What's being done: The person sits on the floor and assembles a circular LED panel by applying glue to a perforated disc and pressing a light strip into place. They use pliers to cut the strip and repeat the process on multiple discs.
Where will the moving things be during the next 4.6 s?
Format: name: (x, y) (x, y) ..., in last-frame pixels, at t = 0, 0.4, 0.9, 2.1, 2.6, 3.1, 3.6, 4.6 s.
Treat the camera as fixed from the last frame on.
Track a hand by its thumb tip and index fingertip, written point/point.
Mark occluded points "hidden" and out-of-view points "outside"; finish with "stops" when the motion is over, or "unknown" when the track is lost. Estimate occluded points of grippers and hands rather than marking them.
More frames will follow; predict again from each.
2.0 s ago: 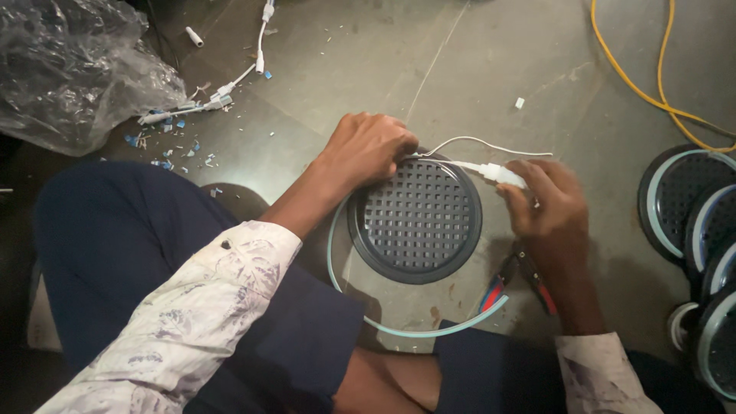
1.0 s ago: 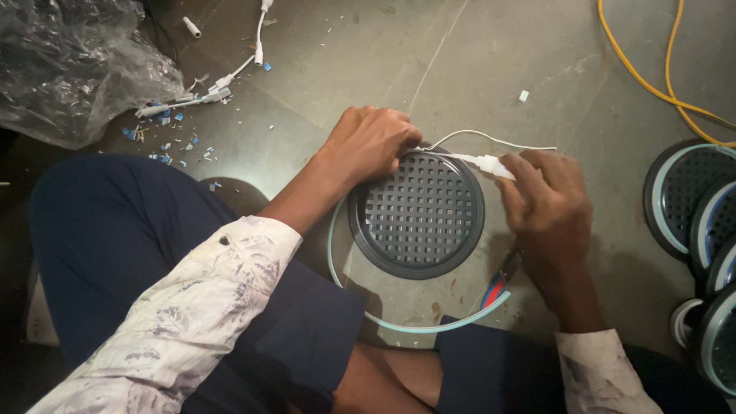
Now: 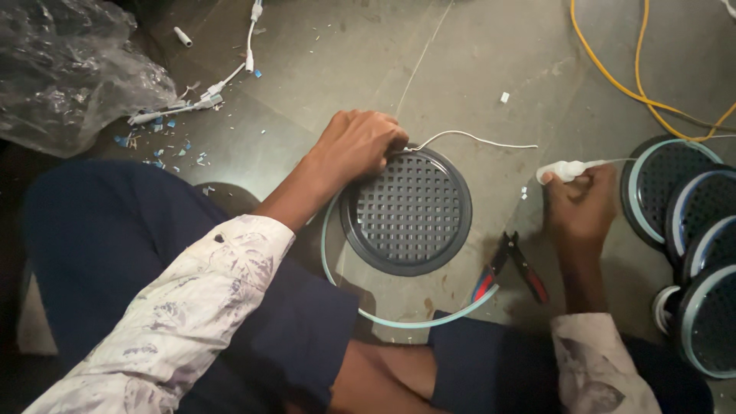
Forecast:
light blue LED strip with white wire: (332, 283) (334, 281) (333, 287) (380, 261) (378, 260) (377, 260) (374, 257) (366, 250)
left hand: (380, 153)/(392, 150) (377, 151)/(389, 148) (376, 155)/(390, 151) (376, 152)/(390, 149) (379, 152)/(391, 150) (380, 153)/(392, 148) (377, 169)/(355, 150) (372, 152)/(388, 146)
right hand: (549, 176)/(576, 171) (508, 225)/(530, 233) (370, 319)/(360, 295) (428, 272)/(429, 257) (402, 277)/(415, 266) (440, 230)/(448, 225) (434, 214)/(455, 184) (526, 212)/(548, 220)

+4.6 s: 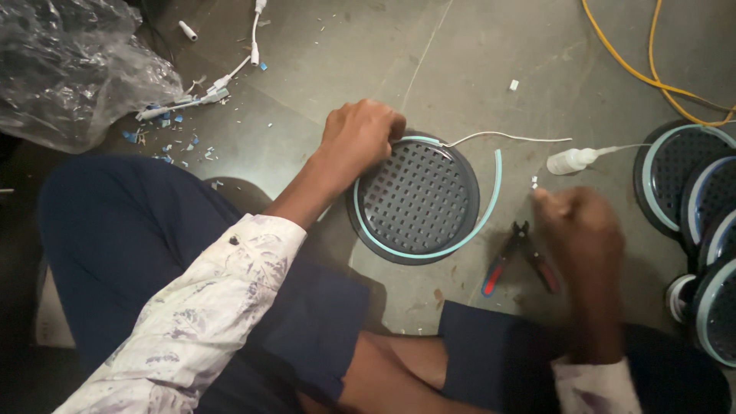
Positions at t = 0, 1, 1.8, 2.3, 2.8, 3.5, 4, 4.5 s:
white glue bottle with long nozzle: (572, 161) (498, 143) (481, 149) (488, 150) (522, 153) (582, 162) stops
left hand: (381, 141)/(397, 134) (382, 139)/(397, 135) (382, 140)/(397, 136) (381, 139)/(396, 136) (382, 143)/(394, 140) (377, 144)/(394, 141) (376, 147)/(394, 137) (375, 177)/(355, 159)
right hand: (539, 201)/(562, 210) (494, 158)/(504, 134) (486, 163)/(494, 142) (490, 163)/(500, 143) (513, 165)/(528, 144) (565, 165)/(593, 158) (547, 188)/(577, 195) (448, 197)/(466, 177)

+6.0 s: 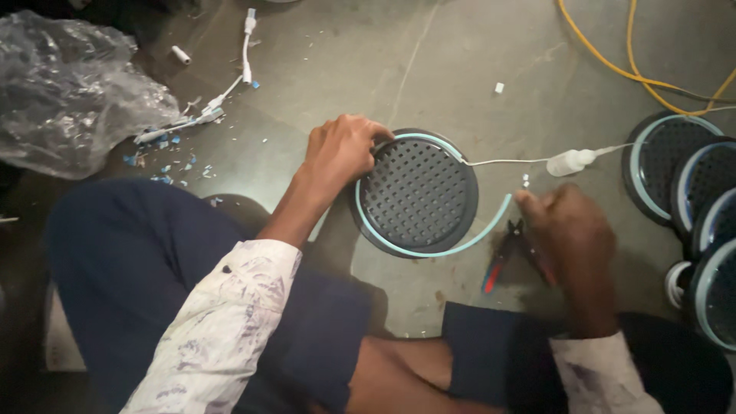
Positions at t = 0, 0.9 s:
white glue bottle with long nozzle: (570, 162) (491, 126)
right hand: (524, 202)/(550, 213) (490, 137)/(493, 106)

